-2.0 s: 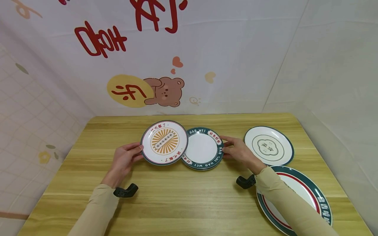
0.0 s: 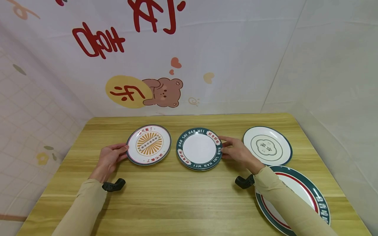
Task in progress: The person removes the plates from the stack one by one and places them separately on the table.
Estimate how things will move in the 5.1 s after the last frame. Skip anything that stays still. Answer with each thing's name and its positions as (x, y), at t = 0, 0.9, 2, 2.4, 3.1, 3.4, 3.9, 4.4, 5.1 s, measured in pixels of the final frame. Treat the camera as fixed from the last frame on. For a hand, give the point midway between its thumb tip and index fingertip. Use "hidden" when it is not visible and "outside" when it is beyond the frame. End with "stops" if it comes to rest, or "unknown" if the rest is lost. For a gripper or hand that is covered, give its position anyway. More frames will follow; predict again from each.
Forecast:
left hand: (126, 145) (128, 145) (156, 146) (169, 150) (174, 149) stops

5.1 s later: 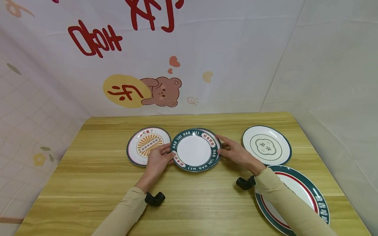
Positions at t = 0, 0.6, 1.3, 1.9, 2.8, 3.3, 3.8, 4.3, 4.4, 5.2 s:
small plate with green lettered rim: (194, 150) (192, 148) (189, 149) (180, 149) (161, 148) (149, 148) (137, 147) (125, 146) (123, 146) (111, 146)
left hand: (174, 149) (171, 147) (166, 147) (156, 148) (136, 148) (125, 148) (111, 149) (101, 150) (98, 150) (87, 152)

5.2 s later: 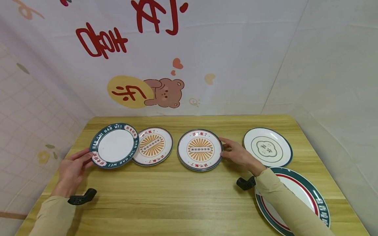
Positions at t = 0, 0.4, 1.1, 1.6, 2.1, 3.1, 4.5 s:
small plate with green lettered rim: (114, 146) (109, 146) (103, 147) stops
left hand: (91, 151) (86, 153) (81, 155) (81, 154) (83, 153) (90, 142) (159, 155)

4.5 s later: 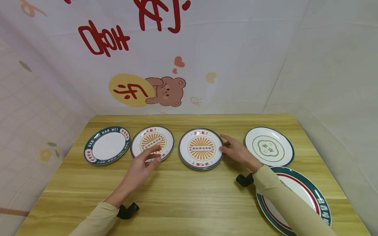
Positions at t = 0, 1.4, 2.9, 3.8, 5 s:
white plate with orange sunburst: (201, 148) (201, 150) (197, 153) (198, 167) (208, 197)
left hand: (160, 154) (178, 157) (176, 157) (173, 166) (184, 182)

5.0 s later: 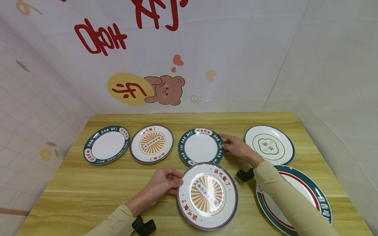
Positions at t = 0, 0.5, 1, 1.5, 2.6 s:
left hand: (184, 181) (185, 183) (186, 184) (185, 184) (175, 159)

